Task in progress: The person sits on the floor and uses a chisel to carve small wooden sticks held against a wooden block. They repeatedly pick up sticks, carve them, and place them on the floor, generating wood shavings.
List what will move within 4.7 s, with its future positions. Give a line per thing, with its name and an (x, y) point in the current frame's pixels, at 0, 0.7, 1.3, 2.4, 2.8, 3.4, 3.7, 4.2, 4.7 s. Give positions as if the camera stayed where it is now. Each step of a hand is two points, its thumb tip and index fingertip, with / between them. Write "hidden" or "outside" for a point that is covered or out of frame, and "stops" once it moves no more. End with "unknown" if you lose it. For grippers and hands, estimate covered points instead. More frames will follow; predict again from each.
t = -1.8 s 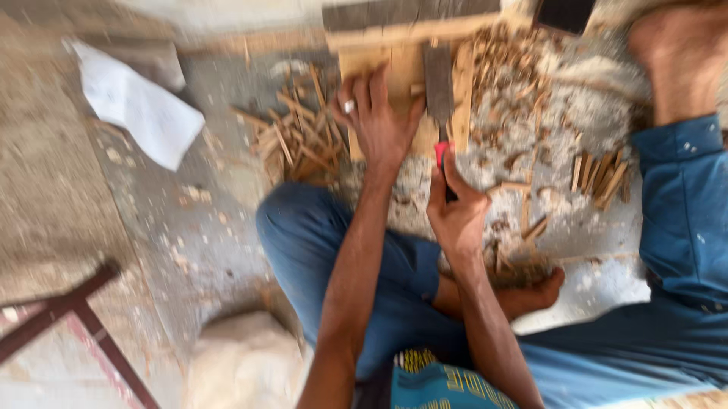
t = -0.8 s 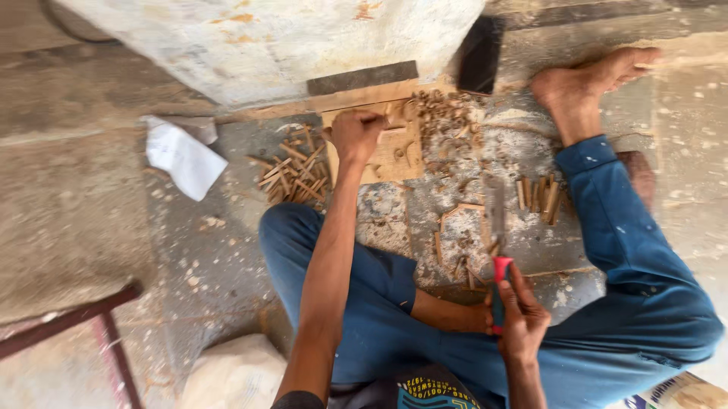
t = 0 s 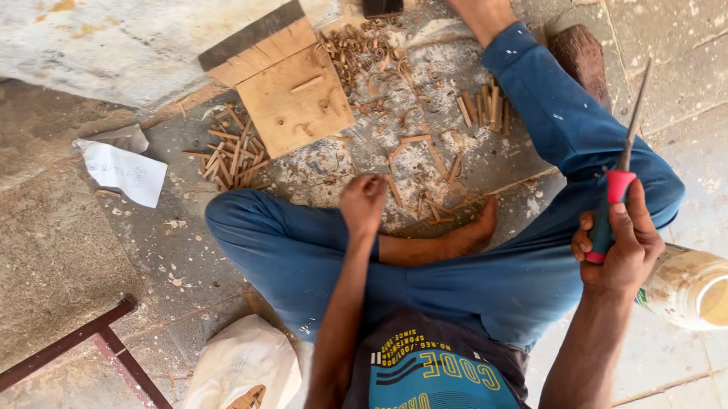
chisel with red and teal handle: (622, 170) (617, 189) (617, 185) (616, 183) (614, 183) (611, 181) (610, 180) (610, 177) (381, 153)
small wooden stick: (395, 192) (403, 190) (408, 186) (399, 178) (424, 196) (419, 176) (355, 132) (293, 70) (308, 73)
left hand: (385, 177)/(381, 183) (397, 189)/(396, 178) (405, 188)/(401, 177) (390, 177)/(396, 169) (420, 186)/(419, 175) (414, 188)/(414, 173) (356, 144)/(352, 136) (297, 73)/(295, 68) (329, 102)/(275, 80)
right hand: (618, 208)/(631, 179) (618, 228)/(621, 205) (618, 225)/(622, 202) (616, 223)/(624, 199) (615, 222)/(622, 200) (608, 225)/(618, 200) (609, 221)/(617, 196) (612, 217)/(619, 190) (388, 186)/(394, 160)

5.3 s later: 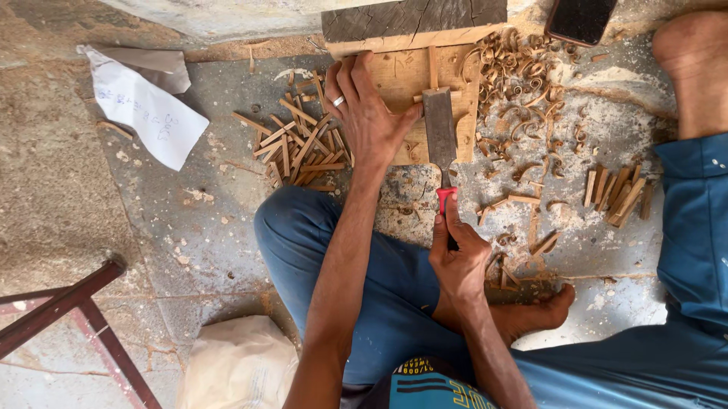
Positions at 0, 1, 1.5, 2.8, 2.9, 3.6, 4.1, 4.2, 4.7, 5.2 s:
chisel with red and teal handle: (446, 182) (509, 192) (501, 212) (507, 211) (508, 209) (507, 210) (501, 212) (502, 212) (503, 212) (454, 187)
small wooden stick: (432, 68) (430, 66) (429, 66) (426, 79) (447, 91) (460, 103) (428, 72) (427, 63) (437, 64) (437, 64)
left hand: (424, 108)/(364, 54) (430, 96)/(421, 70) (437, 94)/(416, 76) (427, 68)/(425, 61) (439, 91)/(437, 77) (457, 120)/(457, 104) (417, 77)/(411, 66) (415, 69)/(415, 70) (402, 110)/(373, 75) (428, 104)/(377, 49)
right hand: (441, 218)/(451, 193) (504, 234)/(519, 204) (494, 253)/(513, 223) (500, 254)/(516, 228) (502, 252)/(516, 226) (499, 253)/(516, 228) (494, 253)/(511, 229) (495, 254)/(511, 229) (497, 253)/(511, 229) (450, 226)/(466, 202)

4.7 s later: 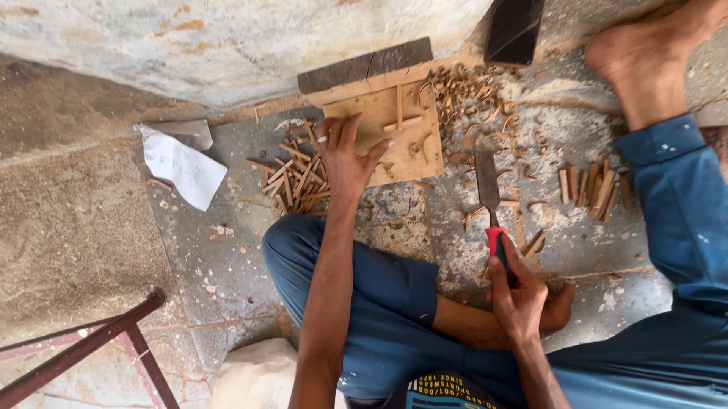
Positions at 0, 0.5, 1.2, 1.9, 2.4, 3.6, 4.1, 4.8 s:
chisel with red and teal handle: (494, 223) (441, 203) (424, 165) (515, 233) (524, 232) (475, 219) (474, 218) (450, 199)
left hand: (389, 144)/(360, 119) (412, 136)/(361, 98) (408, 138)/(358, 101) (406, 100)/(400, 103) (409, 95)/(399, 106) (416, 134)/(406, 126) (409, 133)/(393, 126) (430, 130)/(392, 106)
right hand: (493, 262)/(505, 238) (443, 240)/(455, 216) (424, 202)/(433, 180) (517, 272)/(527, 243) (526, 271)/(535, 242) (481, 257)/(488, 231) (477, 257)/(486, 231) (449, 233)/(457, 210)

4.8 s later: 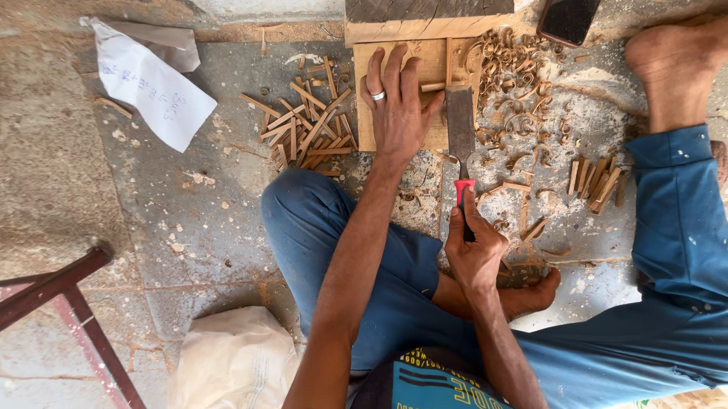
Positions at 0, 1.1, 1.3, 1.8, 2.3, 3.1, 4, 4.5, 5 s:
chisel with red and teal handle: (464, 175) (521, 225) (530, 224) (516, 217) (459, 180) (447, 163) (541, 246) (635, 262) (655, 311)
small wooden stick: (448, 62) (436, 46) (428, 45) (428, 50) (440, 62) (440, 62) (434, 46) hidden hidden
left hand: (445, 97)/(413, 62) (442, 44)/(426, 62) (429, 48)/(419, 56) (428, 53)/(407, 49) (432, 95)/(383, 42) (436, 98)/(380, 49) (430, 51)/(425, 43) (304, 137)/(265, 98) (502, 224)/(490, 219)
right hand: (457, 210)/(470, 187) (514, 263)/(527, 238) (525, 261)/(535, 238) (513, 256)/(521, 231) (457, 218)/(470, 195) (444, 195)/(454, 175) (533, 281)/(547, 258) (622, 300)/(637, 273) (638, 340)/(654, 320)

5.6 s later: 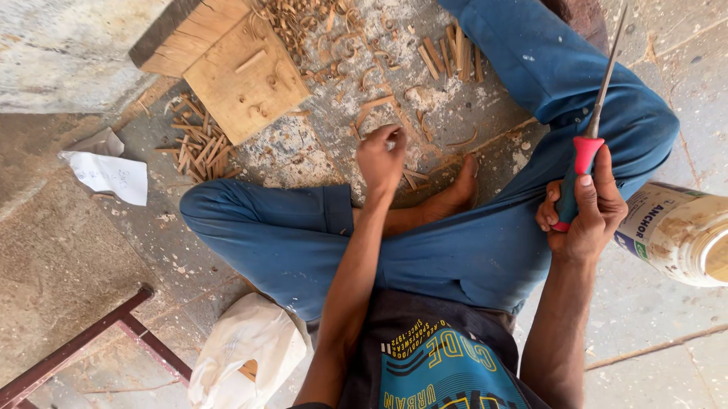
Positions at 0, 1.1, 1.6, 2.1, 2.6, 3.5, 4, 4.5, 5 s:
chisel with red and teal handle: (590, 134) (591, 133) (588, 132) (603, 144) (602, 148) (601, 149) (600, 144) stops
small wooden stick: (429, 61) (429, 61) (429, 52) (432, 80) hidden hidden hidden hidden hidden
small wooden stick: hidden hidden hidden (474, 56) (474, 56) (470, 65) (438, 89) (466, 103) (466, 103)
left hand: (399, 124)/(401, 122) (396, 158)/(394, 142) (453, 54)/(444, 53) (431, 97)/(428, 86) (446, 67)/(437, 71) (472, 68)/(465, 66) (437, 89)/(435, 71) (389, 90)/(387, 84) (429, 122)/(430, 116)
right hand: (586, 176)/(605, 144) (588, 174)/(600, 146) (587, 176)/(602, 142) (600, 189)/(614, 154) (600, 191)/(615, 159) (599, 194)/(614, 161) (600, 189)/(613, 156) stops

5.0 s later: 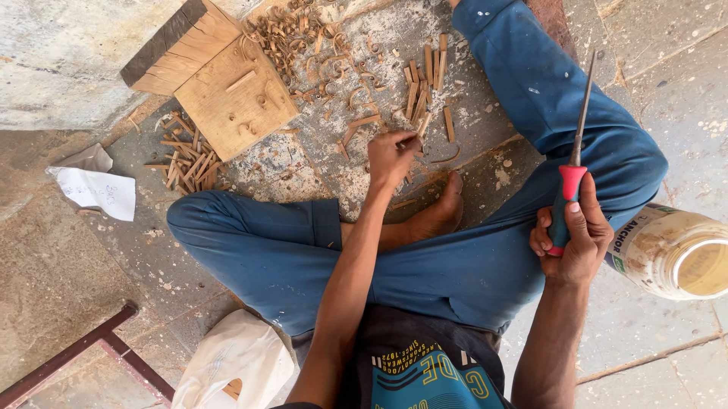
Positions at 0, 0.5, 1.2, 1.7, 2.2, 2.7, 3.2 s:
small wooden stick: (403, 166) (403, 166) (408, 164) (415, 164) (411, 159) (333, 132) (243, 59)
left hand: (415, 141)/(415, 136) (386, 137)/(383, 142) (396, 159)/(397, 160) (410, 162)/(412, 161) (409, 161)/(403, 141) (339, 136)/(330, 121) (252, 59)/(255, 54)

